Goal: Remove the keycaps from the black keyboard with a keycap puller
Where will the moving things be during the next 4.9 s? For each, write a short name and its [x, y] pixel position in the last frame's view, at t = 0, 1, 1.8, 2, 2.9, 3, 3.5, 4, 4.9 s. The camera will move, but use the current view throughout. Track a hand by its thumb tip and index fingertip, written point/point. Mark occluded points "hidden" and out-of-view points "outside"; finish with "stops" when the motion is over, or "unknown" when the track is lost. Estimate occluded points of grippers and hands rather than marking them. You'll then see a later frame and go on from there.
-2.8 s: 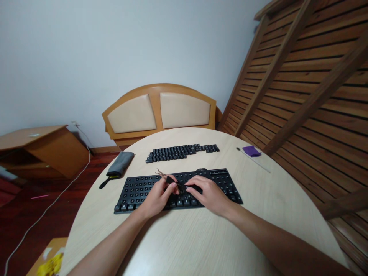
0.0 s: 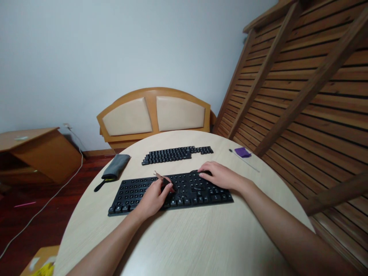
black keyboard: [171, 192] [163, 196] stops
wire keycap puller with black handle: [166, 182] [181, 182] [190, 192] [188, 186] [183, 182] stops
black keycap: hidden hidden hidden hidden [191, 191] [191, 190] [189, 188] [190, 188] [197, 154]
left hand: [172, 183]/[173, 187] [186, 185]/[183, 193] [193, 196]/[189, 204] [190, 190]/[185, 198] [187, 185]/[186, 192] [186, 184]/[184, 192] [186, 184]/[183, 193] [185, 183]/[184, 189] [186, 183]/[185, 190]
right hand: [200, 174]/[198, 173] [197, 190]/[192, 192] [197, 195]/[193, 196] [195, 199]/[193, 196] [192, 195]/[191, 192] [193, 195]/[190, 189] [188, 196]/[186, 192] [190, 189]/[189, 190] [198, 156]/[196, 154]

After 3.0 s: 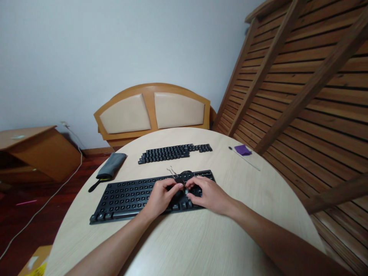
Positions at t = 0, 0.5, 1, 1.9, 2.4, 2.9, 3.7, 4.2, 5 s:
black keyboard: [155, 196] [155, 196] [155, 196] [155, 196] [155, 196] [155, 196] [145, 204] stops
wire keycap puller with black handle: [178, 180] [179, 180] [177, 178] [178, 179] [178, 179] [178, 179] [177, 185] [181, 191] [178, 187]
black keycap: [186, 191] [185, 190] [185, 189] [195, 153] stops
left hand: [182, 184]/[180, 193] [182, 184]/[179, 193] [181, 183]/[181, 189] [182, 183]/[181, 190] [182, 183]/[181, 190] [182, 184]/[181, 191] [180, 188]/[179, 196] [185, 196]/[182, 203] [183, 191]/[183, 197]
right hand: [189, 195]/[186, 189] [185, 196]/[183, 193] [187, 190]/[185, 191] [196, 154]/[194, 152] [197, 155]/[195, 153] [196, 155]/[194, 151] [191, 183]/[187, 179] [199, 203]/[189, 192] [193, 205]/[188, 197]

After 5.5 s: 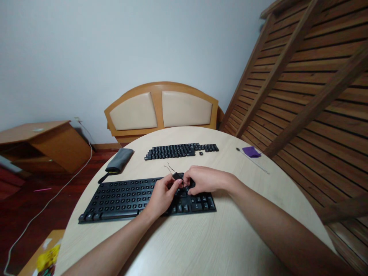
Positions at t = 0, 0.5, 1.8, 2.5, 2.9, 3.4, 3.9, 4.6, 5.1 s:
wire keycap puller with black handle: [177, 176] [171, 174] [176, 178] [176, 178] [176, 177] [181, 183] [189, 189] [189, 189] [185, 182]
black keycap: [187, 187] [183, 184] [208, 152] stops
left hand: [181, 180]/[180, 187] [177, 175]/[178, 181] [181, 180]/[180, 188] [181, 180]/[180, 188] [182, 180]/[179, 188] [185, 185]/[185, 192] [192, 193]/[188, 202] [191, 193]/[188, 201] [189, 187]/[188, 196]
right hand: [192, 193]/[187, 189] [187, 187]/[183, 184] [210, 155]/[208, 152] [209, 155]/[207, 152] [208, 155]/[207, 153] [196, 182]/[190, 173] [196, 183]/[191, 174] [197, 202]/[195, 198] [194, 198]/[194, 196]

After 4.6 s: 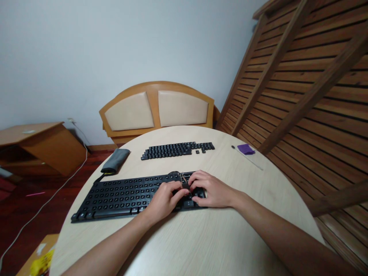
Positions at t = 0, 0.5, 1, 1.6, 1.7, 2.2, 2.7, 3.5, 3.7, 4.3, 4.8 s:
wire keycap puller with black handle: [186, 186] [182, 180] [179, 177] stops
black keycap: hidden hidden [187, 189] [184, 187] [184, 187] [185, 187] [186, 187] [200, 166] [207, 162] [209, 151] [207, 150]
left hand: [188, 190]/[185, 199] [186, 185]/[185, 194] [183, 182]/[182, 190] [182, 182]/[181, 188] [182, 182]/[181, 188] [182, 182]/[182, 188] [182, 182]/[181, 187] [182, 182]/[181, 189] stops
right hand: [194, 199]/[191, 196] [191, 196]/[190, 193] [188, 194]/[189, 188] [186, 193]/[183, 192] [187, 192]/[183, 191] [188, 189]/[184, 189] [188, 189]/[186, 186] [202, 169]/[198, 166] [208, 165]/[206, 162] [212, 153]/[209, 151] [210, 152]/[207, 150]

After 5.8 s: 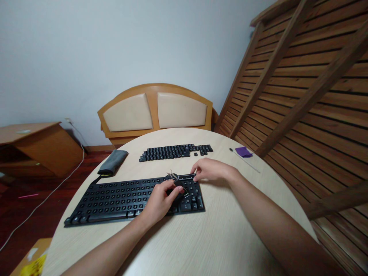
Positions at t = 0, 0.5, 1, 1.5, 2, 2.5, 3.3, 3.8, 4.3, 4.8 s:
black keyboard: [138, 199] [131, 203] stops
wire keycap puller with black handle: [179, 184] [179, 186] [184, 195] [179, 184] [174, 179] [169, 176] [164, 174] [164, 174] [165, 175] [167, 176]
black keycap: hidden hidden hidden hidden [183, 191] [180, 185] [175, 182] [174, 181] [176, 180] [198, 152]
left hand: [182, 186]/[183, 193] [183, 189]/[184, 196] [188, 199]/[186, 205] [183, 190]/[180, 198] [177, 182]/[176, 189] [175, 179]/[177, 183] [171, 174]/[172, 180] [170, 174]/[172, 179] [172, 176]/[173, 180] [174, 177]/[174, 180]
right hand: [195, 181]/[191, 177] [191, 184]/[185, 179] [194, 203]/[189, 199] [190, 203]/[189, 197] [187, 198]/[184, 192] [181, 191]/[182, 187] [177, 183]/[171, 185] [177, 184]/[172, 184] [177, 185]/[172, 183] [200, 156]/[195, 152]

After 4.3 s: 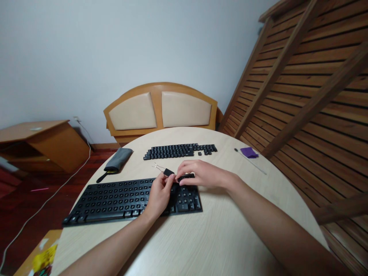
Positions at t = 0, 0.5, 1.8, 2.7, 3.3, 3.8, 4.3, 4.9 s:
wire keycap puller with black handle: [169, 173] [171, 174] [172, 175] [179, 182] [187, 193] [189, 193] [187, 189] [182, 182]
black keycap: [180, 179] [203, 151] [215, 153] stops
left hand: [176, 174]/[177, 179] [178, 175]/[178, 179] [178, 176]/[178, 179] [186, 184]/[186, 189] [192, 197]/[195, 197] [193, 196]/[198, 200] [191, 193]/[195, 198] [184, 184]/[188, 184]
right hand: [181, 184]/[176, 182] [204, 155]/[200, 151] [217, 155]/[214, 152] [208, 155]/[206, 153] [199, 214]/[196, 197] [197, 213]/[196, 200] [198, 213]/[195, 200] [202, 195]/[192, 185]

